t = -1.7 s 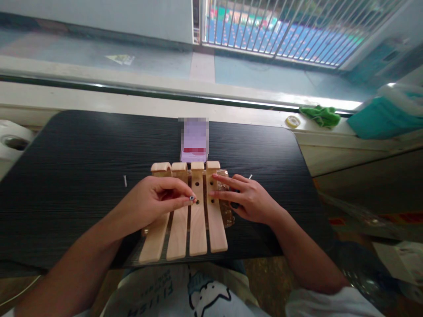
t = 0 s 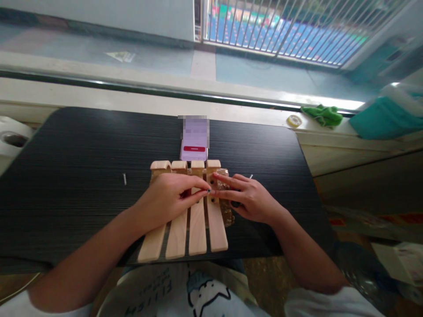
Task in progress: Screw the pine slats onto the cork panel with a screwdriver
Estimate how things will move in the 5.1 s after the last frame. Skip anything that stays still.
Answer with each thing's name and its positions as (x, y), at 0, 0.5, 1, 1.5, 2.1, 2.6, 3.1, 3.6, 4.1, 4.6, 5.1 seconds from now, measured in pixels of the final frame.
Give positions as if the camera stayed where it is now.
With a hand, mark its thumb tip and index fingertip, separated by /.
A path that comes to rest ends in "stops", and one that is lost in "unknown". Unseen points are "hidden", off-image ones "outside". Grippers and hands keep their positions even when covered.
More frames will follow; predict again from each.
small silver screw: (208, 191) (212, 187) (207, 190) (190, 189) (195, 185) (215, 182) stops
left hand: (207, 190)/(209, 192) (209, 187)/(213, 188) (205, 191)/(208, 192) (188, 188)/(192, 188) (193, 184)/(194, 186) (212, 183)/(215, 180) (211, 181)/(215, 180) (212, 181)/(213, 179) stops

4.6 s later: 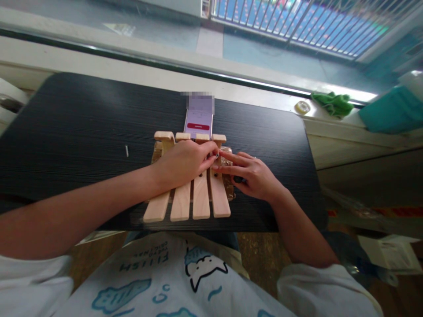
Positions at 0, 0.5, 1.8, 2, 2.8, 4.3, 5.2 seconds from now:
black-handled screwdriver: hidden hidden (265, 167) (275, 155) (236, 137) (229, 141) (227, 140)
right hand: (232, 175)/(211, 169) (234, 175)/(212, 169) (264, 157)/(250, 157) (279, 136)/(269, 153) (229, 111)/(239, 132) (219, 121)/(230, 138) (219, 122)/(231, 139)

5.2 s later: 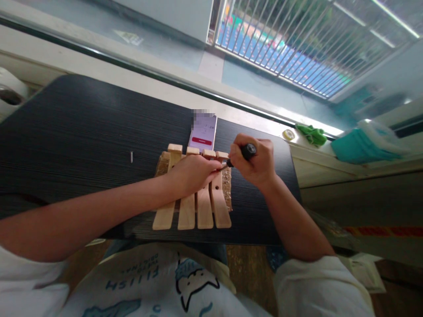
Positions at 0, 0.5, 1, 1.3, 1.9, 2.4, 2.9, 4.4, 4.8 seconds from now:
black-handled screwdriver: (235, 160) (234, 159) (233, 159) (233, 159) (233, 160) (233, 158) (232, 160) (242, 156) (243, 157)
left hand: (217, 170)/(213, 173) (217, 170)/(212, 173) (216, 171)/(210, 174) (216, 171)/(211, 174) (215, 171)/(210, 173) (216, 170)/(212, 173) (216, 170)/(208, 174) (213, 185)/(202, 177) (216, 186)/(208, 172)

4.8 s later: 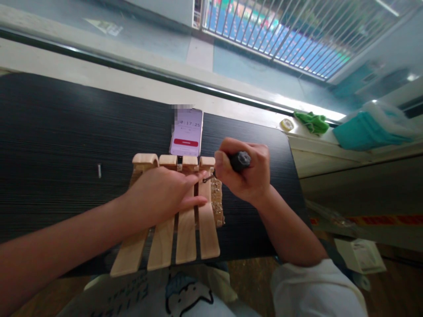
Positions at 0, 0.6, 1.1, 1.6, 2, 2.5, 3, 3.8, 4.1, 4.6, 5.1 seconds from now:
small silver screw: (205, 180) (204, 181) (204, 181) hidden hidden hidden hidden (201, 188) (200, 187) stops
black-handled screwdriver: (226, 168) (226, 168) (225, 169) (225, 171) (223, 172) (223, 171) (222, 172) (223, 168) (223, 169) (219, 167) (217, 168)
left hand: (204, 197)/(195, 179) (203, 183)/(199, 178) (202, 185)/(193, 183) (201, 179)/(199, 183) (202, 179)/(199, 184) (203, 176)/(201, 182) (203, 177)/(195, 185) (190, 199)/(197, 194) (192, 199)/(206, 194) stops
right hand: (214, 152)/(227, 171) (213, 153)/(228, 172) (213, 153)/(227, 173) (212, 155)/(224, 173) (212, 157)/(227, 175) (210, 154)/(228, 174) (210, 158)/(225, 176) (208, 154)/(213, 155) (206, 161)/(219, 147) (227, 160)/(214, 145) (225, 166)/(210, 152)

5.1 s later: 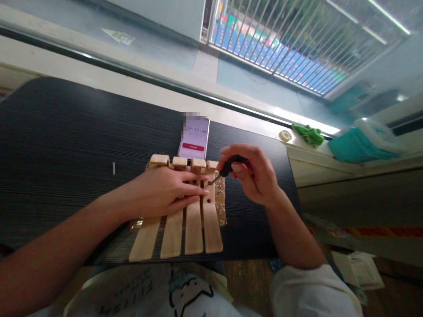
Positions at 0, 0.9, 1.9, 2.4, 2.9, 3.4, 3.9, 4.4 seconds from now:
left hand: (198, 196)/(209, 196) (199, 197)/(211, 195) (199, 196)/(212, 192) stops
right hand: (233, 167)/(221, 155) (231, 169)/(220, 157) (230, 170)/(220, 161) (239, 171)/(220, 148) (234, 173)/(224, 158) (229, 176)/(224, 160) (233, 174)/(223, 158) (238, 175)/(221, 160)

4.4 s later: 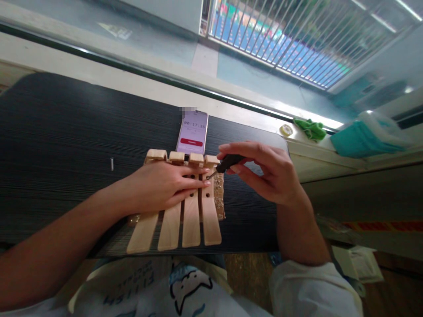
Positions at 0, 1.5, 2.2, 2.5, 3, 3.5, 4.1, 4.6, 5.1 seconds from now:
right hand: (235, 169)/(217, 152) (231, 173)/(232, 155) (227, 167)/(233, 150) (224, 161)/(229, 143) (220, 155)/(223, 137) (235, 161)/(226, 137) (229, 160)/(229, 136) (227, 160)/(228, 138) (223, 163)/(227, 141)

